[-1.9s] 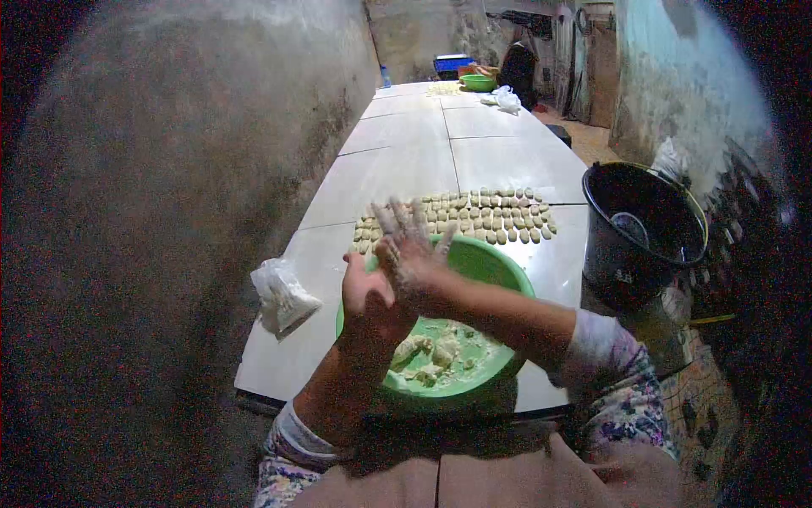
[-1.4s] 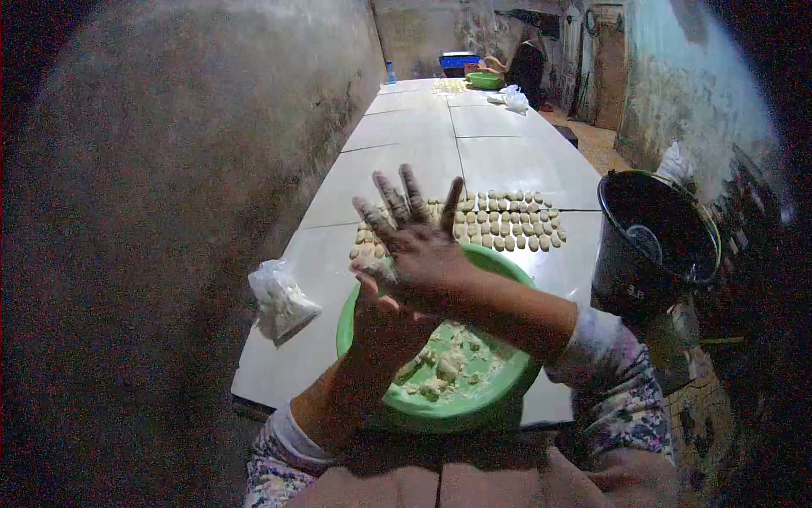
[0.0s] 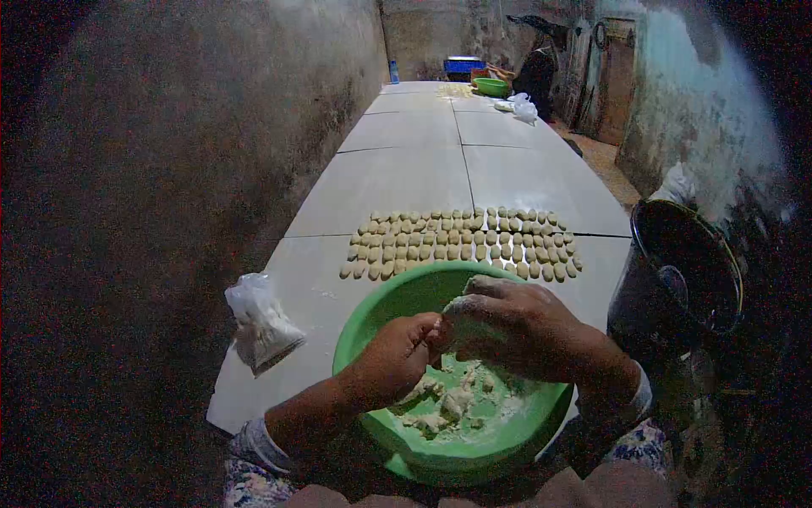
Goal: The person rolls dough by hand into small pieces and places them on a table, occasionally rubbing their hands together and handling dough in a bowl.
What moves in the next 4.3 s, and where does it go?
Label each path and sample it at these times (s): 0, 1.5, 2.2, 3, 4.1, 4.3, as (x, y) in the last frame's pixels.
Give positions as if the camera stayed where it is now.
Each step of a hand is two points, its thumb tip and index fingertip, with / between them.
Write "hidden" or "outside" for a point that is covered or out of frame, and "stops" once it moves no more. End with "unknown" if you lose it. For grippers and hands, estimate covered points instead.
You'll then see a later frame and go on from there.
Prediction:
small oval dough piece: (445, 325) (459, 329) (447, 330) (464, 332) (539, 219) (561, 206)
left hand: (433, 333)/(444, 343) (455, 350)/(453, 341) (444, 347)/(451, 356) (453, 333)/(462, 351) (373, 329)/(346, 274) (348, 346)/(353, 299)
right hand: (472, 335)/(465, 315) (454, 333)/(457, 333) (464, 336)/(454, 324) (454, 328)/(451, 334) (545, 211)/(536, 204) (568, 203)/(559, 188)

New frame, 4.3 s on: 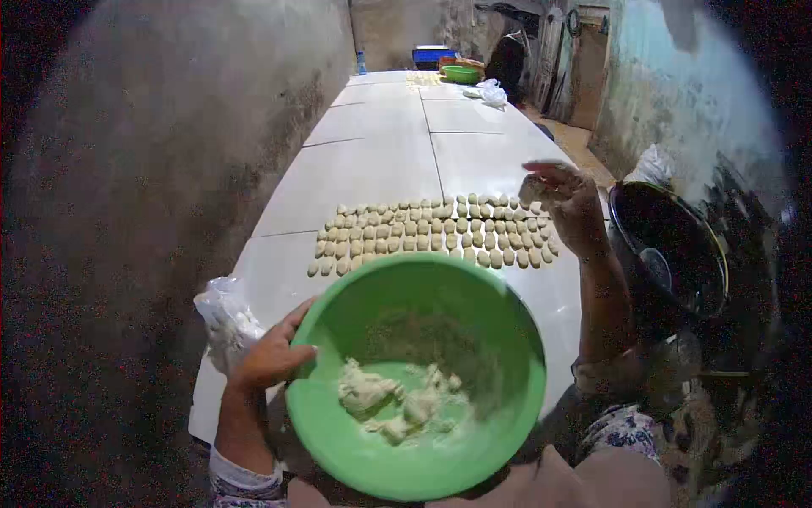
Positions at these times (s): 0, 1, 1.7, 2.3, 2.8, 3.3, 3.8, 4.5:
green plastic bowl: (416, 376) (368, 404) (411, 393) (432, 402) stops
small oval dough piece: (529, 190) (473, 273) stops
rough lump of dough: (421, 405) (421, 405) (390, 429) (421, 400) (417, 384) (413, 366) (415, 368) (414, 374)
left hand: (316, 348)/(319, 299) (278, 352)/(298, 308) (322, 346)/(334, 309) (390, 338)/(392, 280) (436, 348)/(450, 343) (406, 372)/(422, 357) (424, 379)/(424, 362) (426, 386)/(421, 384)
right hand: (537, 187)/(526, 172) (481, 262)/(479, 259) (418, 416)/(403, 411) (435, 382)/(429, 383) (439, 369)/(426, 354) (439, 370)/(436, 326) (437, 367)/(423, 332) (437, 350)/(425, 342)

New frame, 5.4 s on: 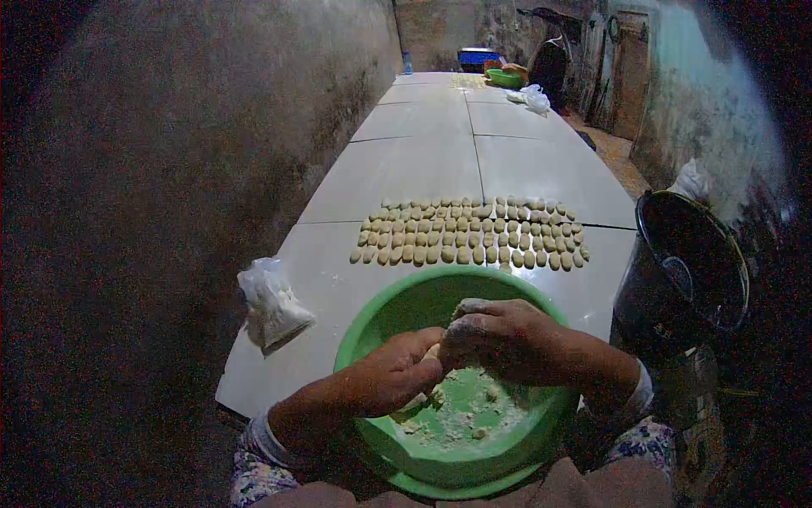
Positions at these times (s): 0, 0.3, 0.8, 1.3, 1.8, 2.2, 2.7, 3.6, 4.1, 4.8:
small oval dough piece: hidden hidden hidden hidden hidden hidden (485, 337) (439, 343) (453, 351) (376, 357)
rough lump of dough: (434, 353) (435, 354) (435, 354) (435, 353) (434, 353) (440, 351) (453, 407) stops
left hand: (448, 359)/(462, 353) (454, 364)/(463, 355) (459, 379)/(477, 347) (451, 368)/(453, 351) (442, 365)/(444, 348) (441, 367)/(439, 357) (446, 411)/(459, 371) (445, 351)/(463, 303) (454, 372)/(464, 374) (380, 303)/(377, 365)
right hand: (470, 359)/(447, 344) (469, 361)/(454, 339) (469, 373)/(450, 340) (465, 356)/(460, 331) (464, 354)/(454, 339) (471, 342)/(470, 315) (477, 325)/(459, 316) (470, 354)/(440, 333) (469, 373)/(455, 342) (489, 399)/(469, 390)

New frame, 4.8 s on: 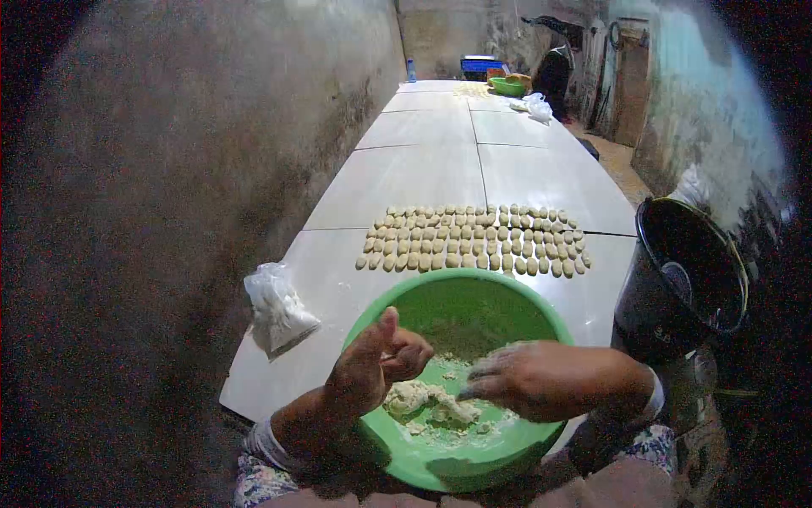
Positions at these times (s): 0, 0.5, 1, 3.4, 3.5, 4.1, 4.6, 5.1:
small oval dough piece: (384, 357) (377, 333) hidden hidden hidden hidden hidden (402, 331)
left hand: (389, 305)/(385, 365) (365, 280)/(396, 299) (471, 353)/(482, 307) (379, 335)/(432, 288) (374, 354)/(411, 289) (381, 400)/(427, 338) (362, 391)/(402, 332) (383, 309)/(417, 291)
right hand: (491, 399)/(472, 391) (484, 412)/(468, 395) (472, 339)/(462, 263) (366, 381)/(404, 284) (349, 412)/(377, 317) (354, 405)/(347, 321) (369, 405)/(358, 316) (490, 312)/(455, 242)

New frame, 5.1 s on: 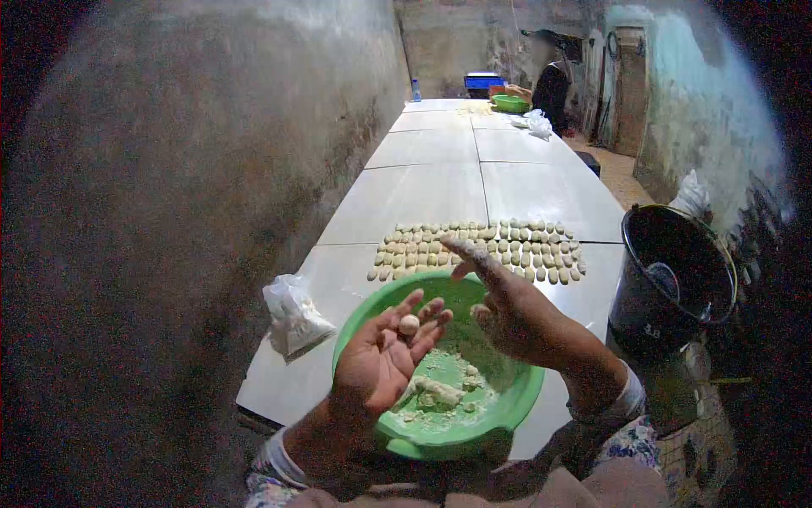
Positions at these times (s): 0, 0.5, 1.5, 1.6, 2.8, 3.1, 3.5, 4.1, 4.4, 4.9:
small oval dough piece: (409, 325) hidden hidden hidden (449, 320) (448, 315) (444, 321) stops
left hand: (393, 305)/(421, 292) (454, 313)/(436, 259) (441, 317)/(450, 335) (440, 318)/(449, 336) (446, 326)/(444, 348) (440, 321)/(440, 349) (428, 317)/(452, 343) (443, 325)/(452, 346) (443, 329)/(450, 340) (440, 316)/(446, 327)
right hand: (483, 307)/(451, 247) (470, 321)/(446, 294) (452, 328)/(445, 316) (452, 324)/(448, 323) (444, 313)/(445, 322) (454, 299)/(454, 315) (451, 333)/(441, 316) (447, 332)/(445, 303) (446, 301)/(443, 317) (439, 311)/(448, 315)

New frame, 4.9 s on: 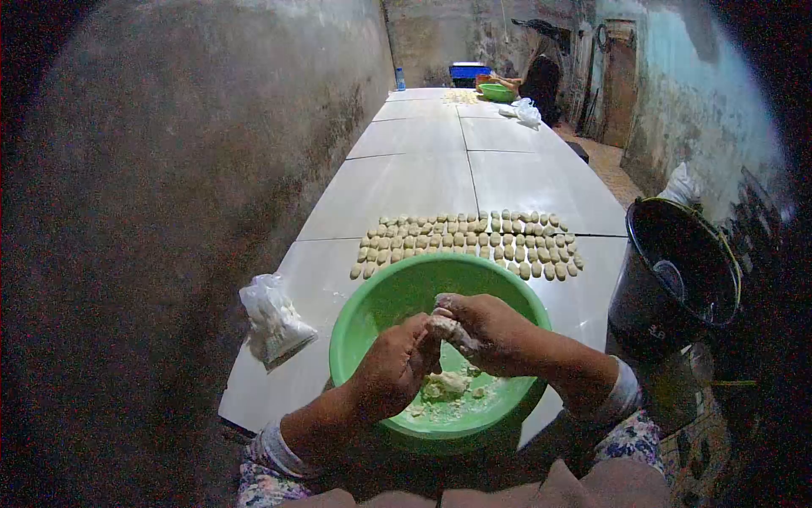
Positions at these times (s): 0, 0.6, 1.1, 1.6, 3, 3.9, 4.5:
green plastic bowl: (440, 351) (440, 351) (440, 351) (446, 351) (451, 403) (436, 402) (459, 405)
small oval dough piece: (439, 326) (444, 321) (445, 313) (490, 266) (520, 280) (509, 293) (509, 293)
rough lump of dough: (452, 384) (452, 384) (452, 384) (452, 384) (452, 384) (452, 384) (444, 458)
left hand: (438, 327)/(444, 336) (442, 332)/(447, 346) (438, 326)/(451, 337) (402, 301)/(377, 260) (393, 332)/(409, 299) (385, 321)/(403, 303) (395, 316)/(413, 316)
right hand: (436, 320)/(446, 322) (446, 299)/(446, 326) (448, 298)/(445, 306) (504, 266)/(496, 246) (524, 274)/(522, 271) (446, 408)/(432, 389) (455, 445)/(458, 439)

